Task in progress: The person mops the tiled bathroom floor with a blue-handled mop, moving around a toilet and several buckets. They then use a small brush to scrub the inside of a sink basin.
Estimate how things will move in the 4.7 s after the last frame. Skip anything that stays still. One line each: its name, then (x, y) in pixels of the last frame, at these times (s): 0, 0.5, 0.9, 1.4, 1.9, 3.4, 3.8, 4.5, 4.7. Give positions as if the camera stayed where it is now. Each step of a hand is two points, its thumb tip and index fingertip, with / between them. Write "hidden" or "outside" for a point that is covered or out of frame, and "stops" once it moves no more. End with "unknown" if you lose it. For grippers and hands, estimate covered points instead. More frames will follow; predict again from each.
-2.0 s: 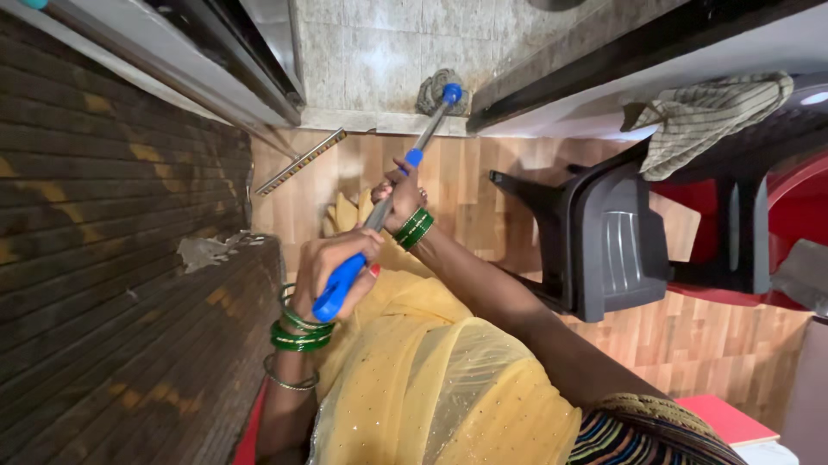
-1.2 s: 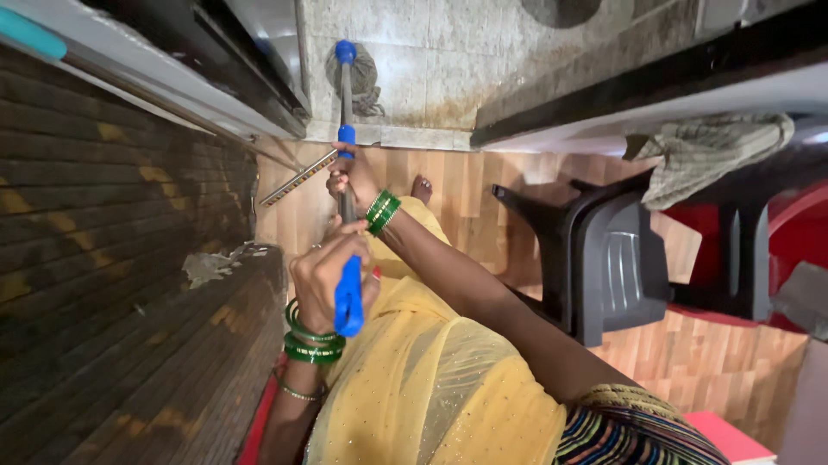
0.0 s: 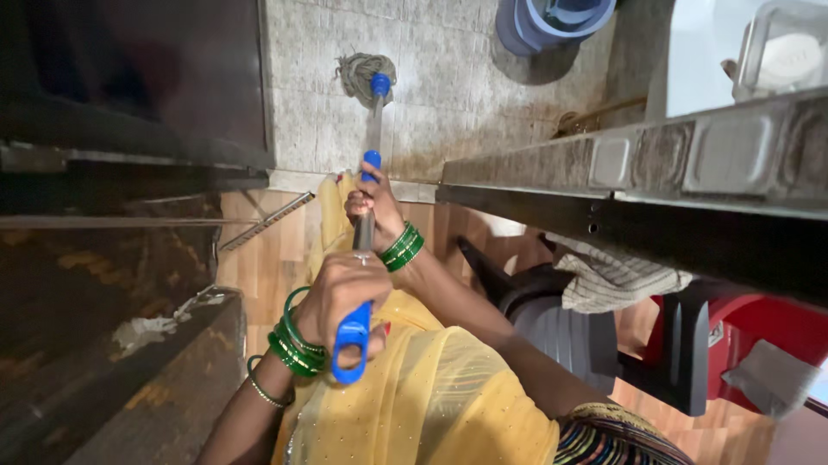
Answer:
blue-handled string mop: (371, 164) (370, 34) (357, 32) outside outside outside outside outside outside
left hand: (381, 338)/(363, 305) (398, 160)/(379, 138) (337, 175)/(318, 142) (325, 44)/(299, 24) outside outside outside outside outside
right hand: (361, 182)/(363, 165) (375, 68)/(378, 54) (368, 81)/(371, 72) (344, 8)/outside outside outside outside outside outside

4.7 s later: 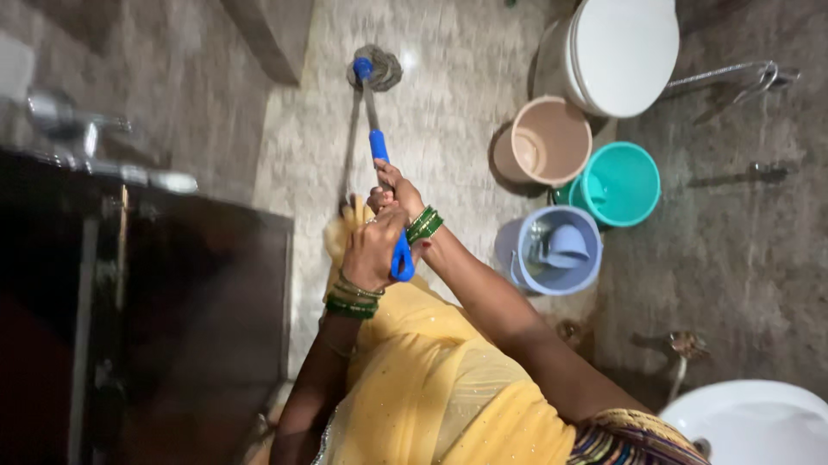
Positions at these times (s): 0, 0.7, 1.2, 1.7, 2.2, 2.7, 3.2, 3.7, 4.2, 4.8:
blue-handled string mop: (378, 146) (392, 248) (385, 223) (359, 315) (323, 356) (293, 251) (319, 328) outside (335, 282) (358, 251)
left hand: (428, 240)/(405, 226) (478, 365)/(456, 348) (437, 330)/(429, 300) (405, 448)/(401, 417) outside/(371, 464) (351, 351)/(333, 333) (383, 446)/(364, 417) outside (358, 402)/(346, 376) (388, 370)/(373, 339)
right hand: (382, 176)/(377, 165) (400, 265)/(393, 247) (398, 240)/(391, 228) (376, 329)/(372, 317) (346, 370)/(342, 344) (309, 257)/(306, 245) (332, 334)/(330, 319) (316, 443)/(312, 426) (334, 299)/(335, 284) (355, 279)/(356, 259)

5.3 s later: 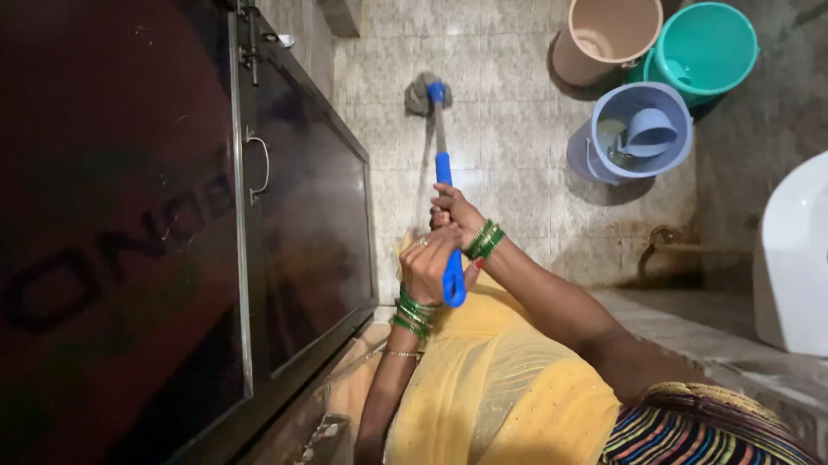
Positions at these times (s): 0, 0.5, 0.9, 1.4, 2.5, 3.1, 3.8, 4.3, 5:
blue-handled string mop: (442, 169) (452, 145) (443, 28) (460, 99) (479, 76) (472, 93) (451, 201) (410, 77) (415, 146)
left hand: (476, 255)/(457, 235) (465, 219)/(460, 217) (455, 84)/(447, 66) (473, 185)/(475, 158) (520, 128)/(510, 126) (510, 176)/(492, 151) (522, 296)/(493, 280) (479, 131)/(463, 120) (478, 223)/(447, 212)
right hand: (435, 198)/(435, 188) (439, 188)/(438, 178) (432, 71)/(428, 66) (458, 136)/(453, 130) (468, 122)/(468, 110) (462, 137)/(463, 126) (447, 233)/(440, 214) (428, 115)/(419, 101) (423, 165)/(417, 163)

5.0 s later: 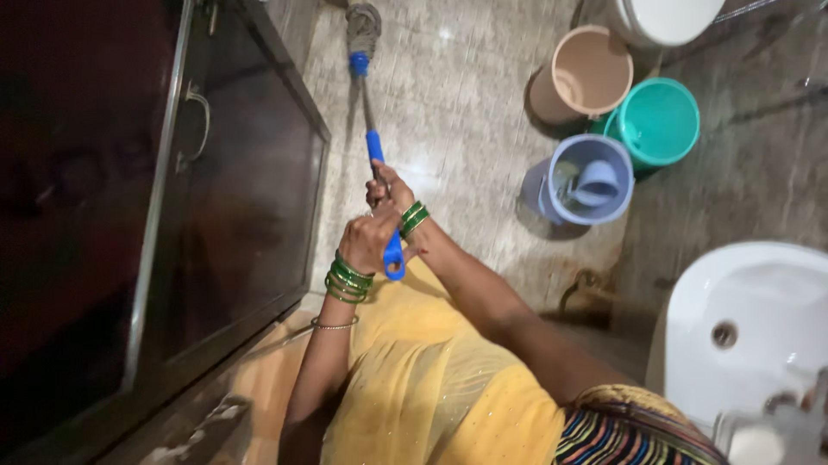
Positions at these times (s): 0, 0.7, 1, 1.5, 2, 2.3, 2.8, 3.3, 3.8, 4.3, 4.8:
blue-handled string mop: (375, 147) (359, 252) (360, 215) (393, 88) (400, 112) (398, 184) (371, 249) (382, 103) (428, 65) (450, 155) (418, 246)
left hand: (422, 247)/(393, 227) (387, 342)/(360, 351) (381, 283)/(361, 287) (442, 142)/(426, 142) (443, 203)/(422, 190) (439, 286)/(409, 274) (411, 362)/(383, 359) (420, 170)/(413, 169) (468, 129)/(455, 124) (444, 230)/(442, 208) (398, 326)/(392, 318)
right hand: (380, 166)/(375, 163) (353, 259)/(354, 247) (352, 223)/(350, 214) (388, 125)/(387, 117) (394, 146)/(393, 133) (389, 201)/(398, 211) (353, 268)/(364, 269) (371, 142)/(383, 150) (418, 104)/(425, 106) (425, 169)/(427, 177) (377, 247)/(388, 260)

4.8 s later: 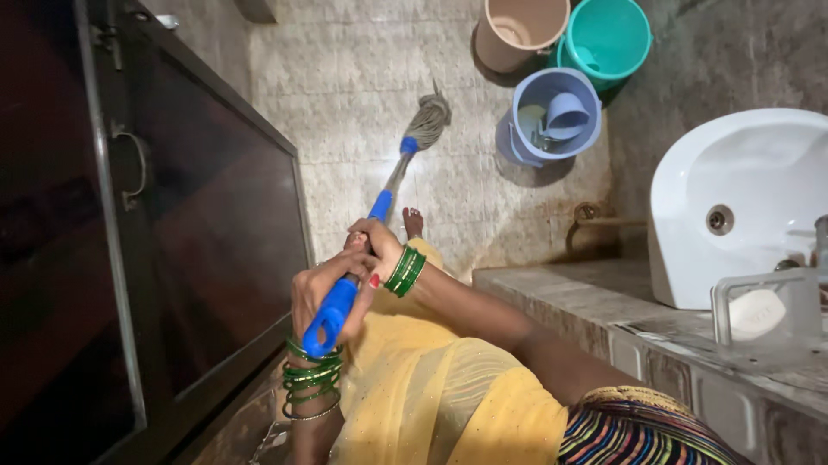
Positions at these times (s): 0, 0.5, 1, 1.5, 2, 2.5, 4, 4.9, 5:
blue-handled string mop: (382, 207) (407, 78) (422, 62) (401, 166) (359, 196) (345, 57) (327, 221) (306, 50) (318, 71)
left hand: (371, 279)/(364, 273) (421, 133)/(416, 126) (451, 140)/(436, 117) (410, 248)/(400, 231) (394, 271)/(382, 262) (379, 107)/(373, 98) (380, 287)/(359, 304) (370, 100)/(362, 88) (382, 125)/(375, 114)
right hand: (351, 225)/(365, 235) (393, 120)/(405, 125) (418, 98)/(419, 87) (390, 192)/(393, 177) (353, 226)/(346, 211) (347, 99)/(339, 94) (332, 248)/(330, 238) (318, 82)/(310, 80) (329, 103)/(321, 99)

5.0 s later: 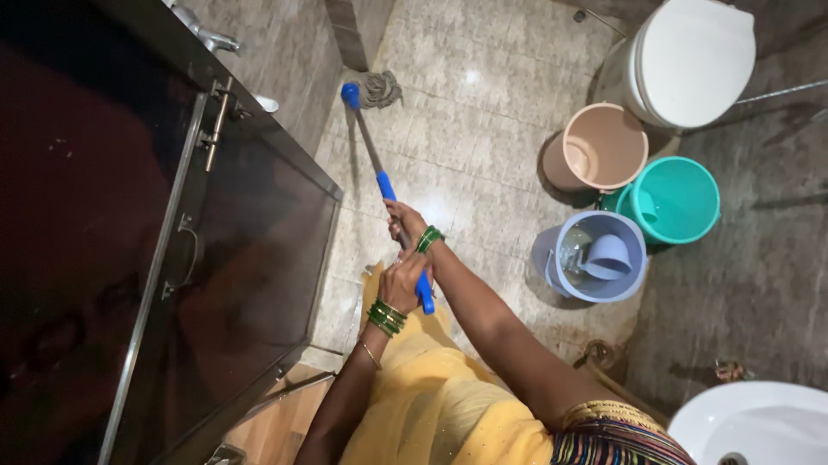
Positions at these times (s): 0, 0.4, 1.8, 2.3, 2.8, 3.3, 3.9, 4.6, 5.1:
blue-handled string mop: (386, 187) (376, 248) (427, 215) (461, 214) (414, 321) (387, 382) (424, 267) (417, 232) (367, 361)
left hand: (426, 271)/(423, 259) (408, 344)/(399, 342) (409, 303)/(407, 285) (460, 312)/(453, 291) outside/(395, 438) outside (419, 353)/(401, 335) (415, 328)/(404, 326) outside
right hand: (386, 206)/(380, 198) (380, 253)/(377, 240) (410, 227)/(416, 212) (445, 229)/(446, 215) (408, 306)/(414, 289) (378, 358)/(373, 354) (398, 271)/(399, 258) (403, 237)/(408, 218) (367, 316)/(362, 325)

